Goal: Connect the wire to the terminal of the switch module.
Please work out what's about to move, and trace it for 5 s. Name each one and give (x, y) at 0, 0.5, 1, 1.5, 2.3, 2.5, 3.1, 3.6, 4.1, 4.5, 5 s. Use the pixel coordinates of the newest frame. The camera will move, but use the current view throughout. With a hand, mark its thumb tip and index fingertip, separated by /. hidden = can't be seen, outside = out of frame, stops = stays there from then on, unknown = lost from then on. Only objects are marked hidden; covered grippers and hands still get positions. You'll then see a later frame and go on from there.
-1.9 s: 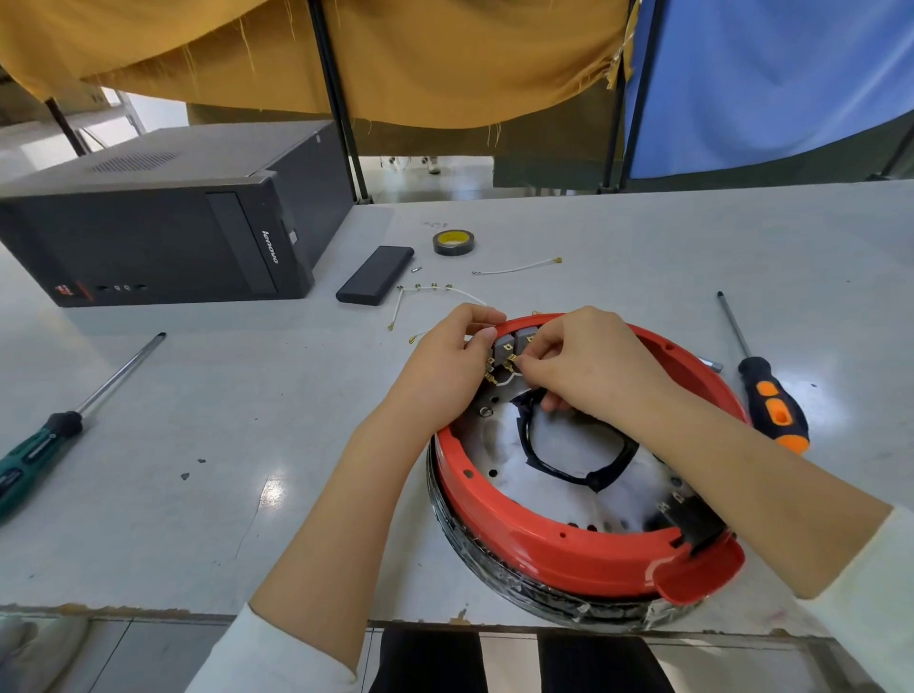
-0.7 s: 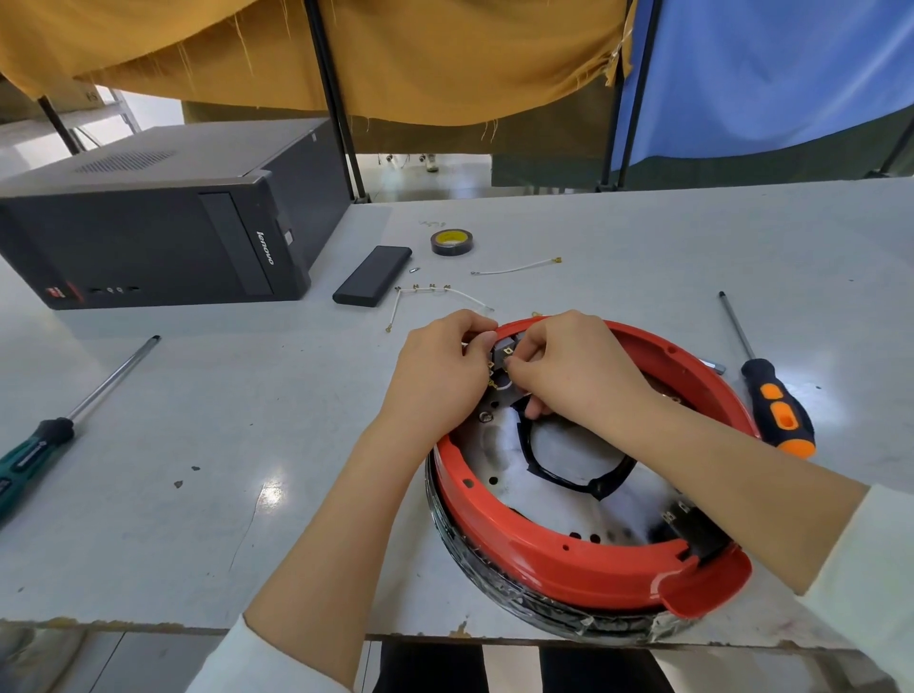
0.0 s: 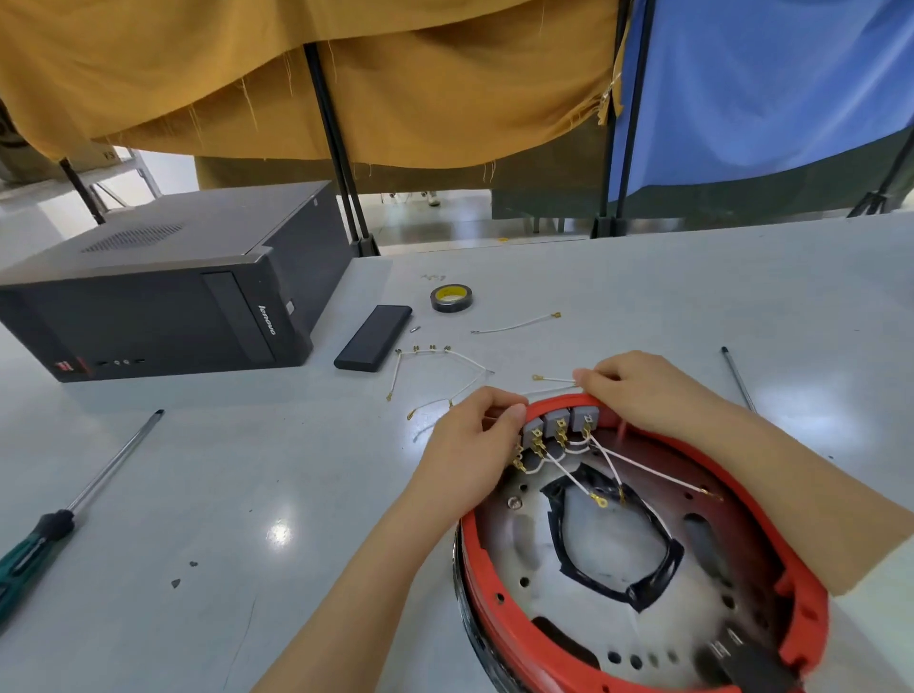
round red appliance base: (636, 550) (628, 531) (625, 521) (621, 523) (620, 519) (625, 526) (629, 566) (629, 566) (625, 572) (631, 574) (635, 575)
single white wire with brass terminals: (516, 327) (516, 327) (516, 327) (516, 327) (532, 333) (541, 362) (585, 333) (569, 423) (607, 528) (619, 529) (652, 513)
left hand: (518, 403)/(533, 405) (508, 385)/(508, 371) (480, 398)/(480, 369) (545, 372)/(551, 367) (502, 339)/(511, 337) (508, 353)/(515, 349) (529, 380)/(549, 372) (519, 430)/(535, 411) (490, 465)/(510, 427) stops
right hand: (571, 368)/(610, 406) (612, 366)/(601, 403) (607, 362)/(596, 400) (610, 359)/(600, 398) (606, 364)/(605, 400) (605, 367)/(604, 399) (599, 302)/(581, 305) (602, 348)/(582, 344) (546, 453)/(535, 466) (541, 460)/(529, 478) (534, 458)/(534, 475)

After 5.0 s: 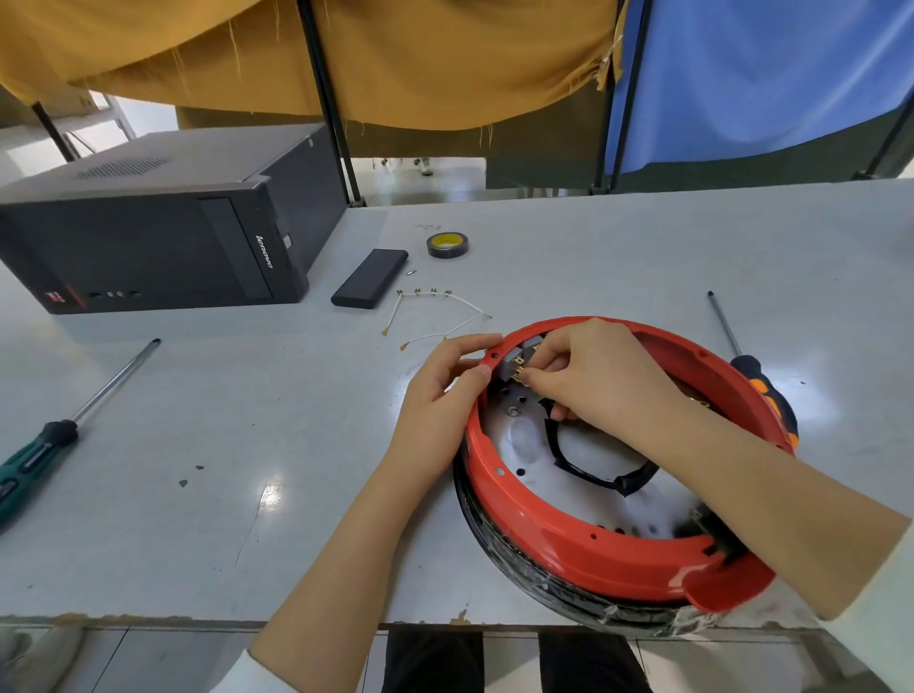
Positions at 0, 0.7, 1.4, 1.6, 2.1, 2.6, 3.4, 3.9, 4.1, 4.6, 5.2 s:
single white wire with brass terminals: (637, 421) (683, 397) (600, 431) stops
white multi-terminal jumper wire: (433, 294) (433, 294) (433, 294) (435, 294) (505, 183) (560, 229) (578, 334) (576, 354) stops
left hand: (487, 369)/(506, 343) (485, 369)/(504, 342) (448, 330)/(461, 310) (456, 341)/(452, 327) (505, 274)/(528, 269) (558, 341)/(547, 295) (559, 328)/(569, 327) (551, 295)/(544, 329) (547, 296)/(540, 333) (546, 295)/(542, 330) (542, 290)/(541, 319)
right hand: (528, 371)/(528, 386) (524, 368)/(520, 383) (593, 308)/(582, 323) (593, 308)/(583, 322) (610, 226)/(560, 285) (605, 268)/(585, 276) (589, 331)/(594, 337) (592, 345)/(592, 351) (592, 347)/(594, 354) (591, 346)/(591, 355) (594, 344)/(585, 351)

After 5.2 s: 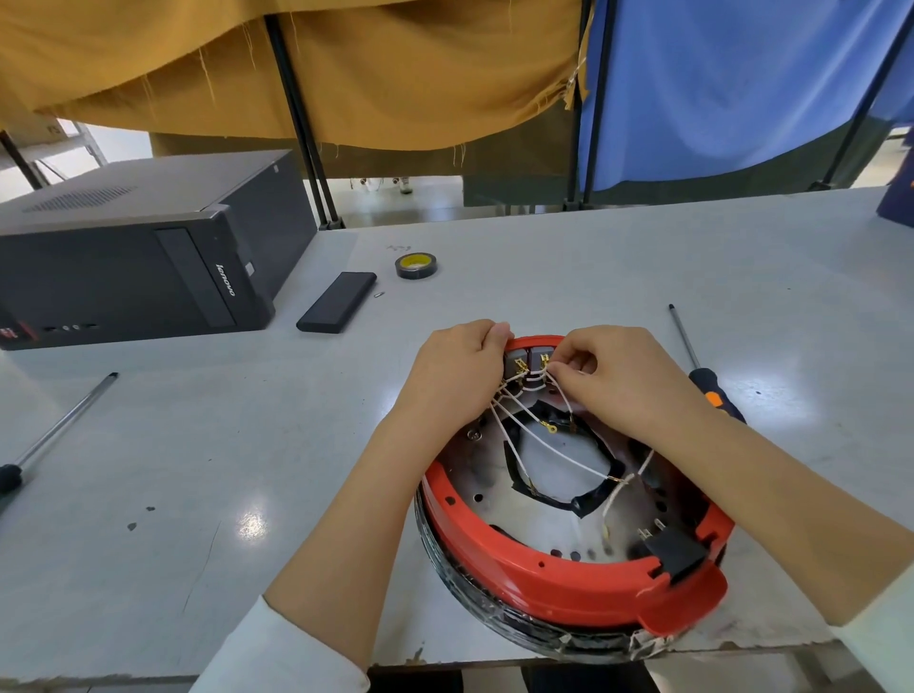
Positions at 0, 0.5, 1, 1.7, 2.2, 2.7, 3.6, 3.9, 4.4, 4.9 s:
white multi-terminal jumper wire: (534, 374) (533, 371) (523, 371) (522, 377) (521, 374) (520, 373) (501, 379) stops
left hand: (497, 313)/(501, 340) (498, 315)/(499, 344) (493, 323)/(507, 333) (478, 336)/(503, 327) (480, 333)/(503, 326) (479, 337)/(503, 329) (459, 339)/(490, 330) stops
right hand: (552, 363)/(544, 371) (554, 355)/(545, 363) (531, 354)/(529, 358) (524, 357)/(537, 373) (520, 362)/(532, 375) (523, 372)/(528, 379) (489, 368)/(499, 372) (496, 370)/(500, 376) (483, 364)/(504, 376) (490, 375)/(499, 381)

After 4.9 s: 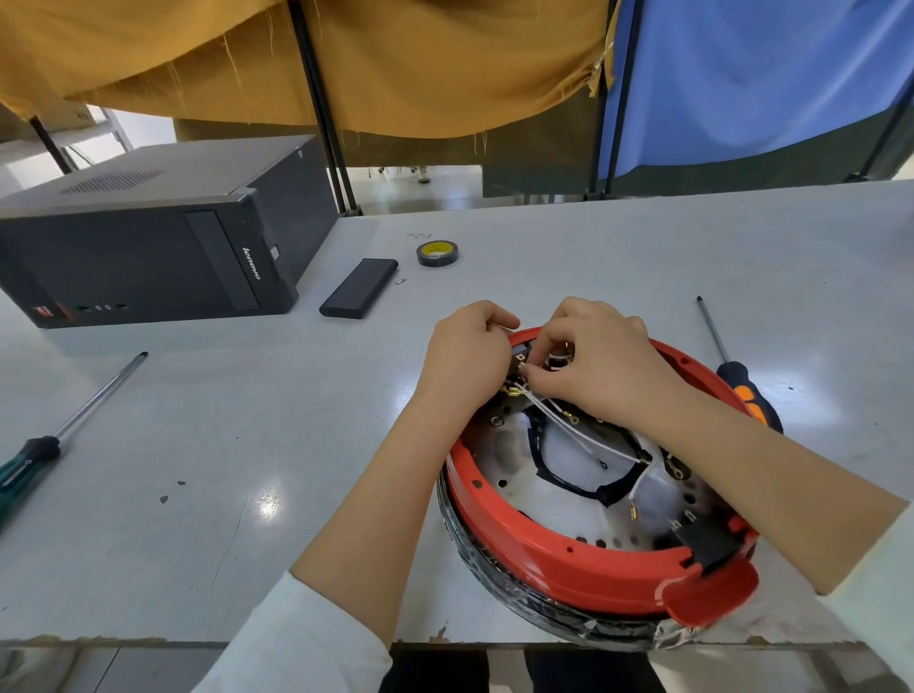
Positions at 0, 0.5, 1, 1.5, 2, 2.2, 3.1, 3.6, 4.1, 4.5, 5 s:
white multi-terminal jumper wire: (524, 367) (523, 366) (523, 364) (522, 364) (519, 366) (525, 368) (522, 365) (515, 375) (495, 389) stops
left hand: (484, 328)/(519, 321) (482, 330)/(518, 321) (481, 331)/(517, 321) (481, 330)/(518, 321) (483, 331)/(519, 321) (498, 325)/(507, 309) (504, 323)/(501, 317) (483, 350)/(509, 333) stops
right hand: (515, 363)/(524, 368) (518, 363)/(526, 368) (519, 366)/(530, 368) (519, 363)/(530, 368) (519, 357)/(529, 367) (533, 367)/(525, 366) (534, 358)/(525, 367) (467, 385)/(494, 375) (500, 391)/(507, 403) (483, 391)/(496, 395) (494, 387)/(512, 396)

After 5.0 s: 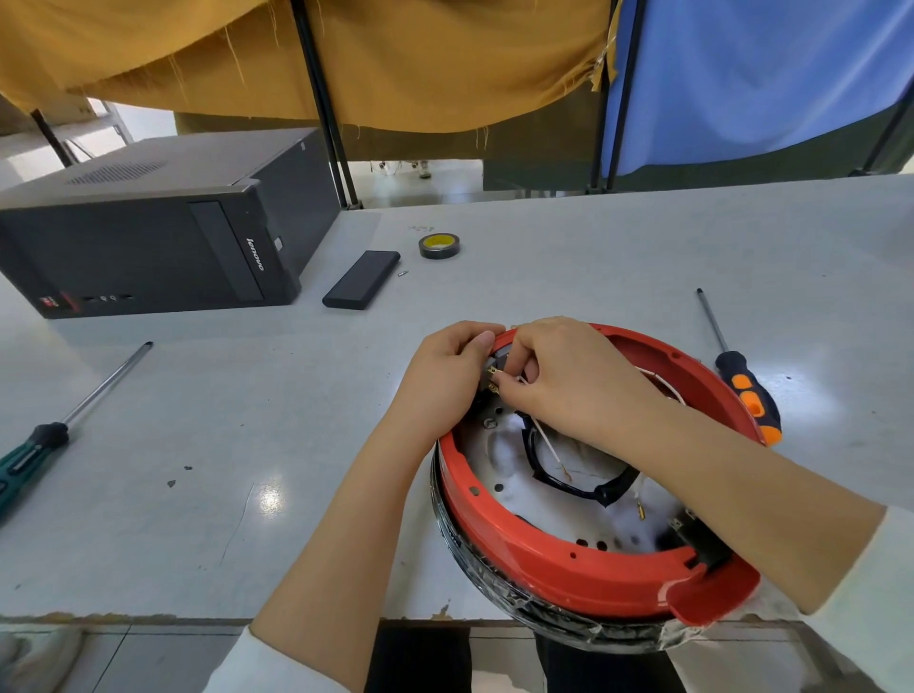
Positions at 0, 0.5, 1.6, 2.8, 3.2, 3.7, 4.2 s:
round red appliance base: (594, 483) (594, 482) (594, 483) (560, 459) (516, 485) (532, 470) (551, 468)
white multi-terminal jumper wire: (494, 374) (494, 371) (500, 373) (602, 507) stops
left hand: (484, 332)/(509, 326) (481, 332)/(505, 327) (491, 330)/(498, 332) (430, 347)/(415, 310) (492, 334)/(501, 323) (491, 330)/(496, 330) (463, 328)/(463, 351)
right hand: (496, 373)/(514, 382) (489, 368)/(506, 379) (514, 375)/(505, 383) (614, 331)/(588, 325) (510, 340)/(493, 324) (509, 340)/(506, 341) (515, 324)/(505, 315)

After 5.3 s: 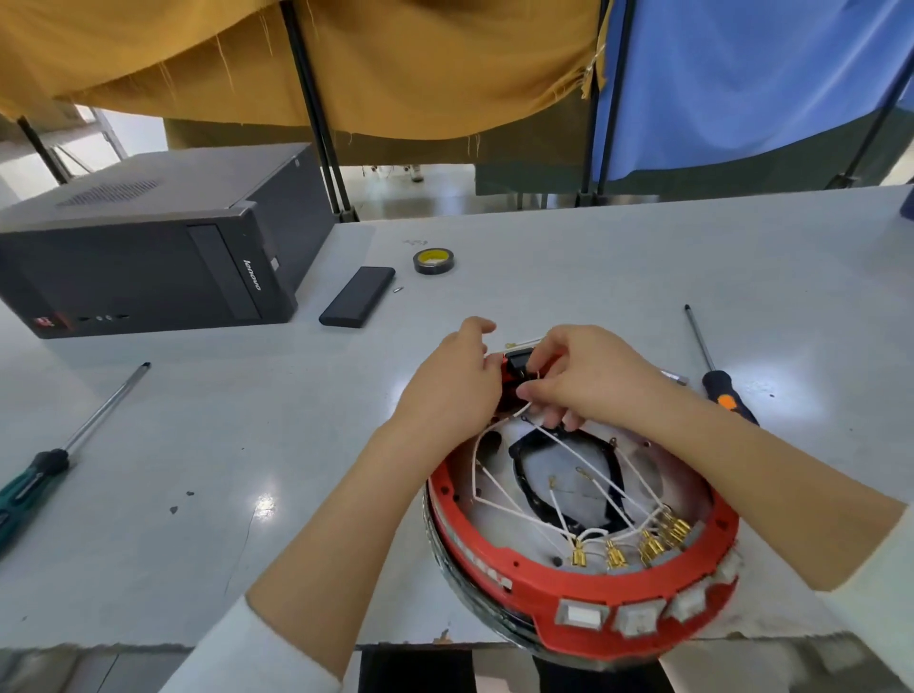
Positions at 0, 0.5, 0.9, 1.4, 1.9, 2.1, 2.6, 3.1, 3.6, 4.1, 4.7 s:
short white wire with brass terminals: (526, 404) (523, 410) (521, 404) (521, 406) (527, 399) (536, 365) (537, 351) (518, 412) (521, 420) (521, 417) (518, 411)
left hand: (494, 349)/(492, 324) (495, 349)/(504, 350) (494, 349)/(502, 347) (492, 351)/(503, 349) (493, 349)/(504, 350) (505, 336)/(518, 343) (535, 354)/(520, 374) (462, 345)/(488, 338) (448, 380)/(491, 364) stops
right hand: (515, 387)/(526, 375) (521, 384)/(528, 380) (519, 381)/(522, 381) (521, 384)/(520, 378) (526, 379)/(527, 375) (539, 341)/(536, 336) (539, 331)/(530, 321) (523, 391)/(516, 402) (525, 392)/(516, 399) (525, 388)/(516, 399) (523, 383)/(527, 400)

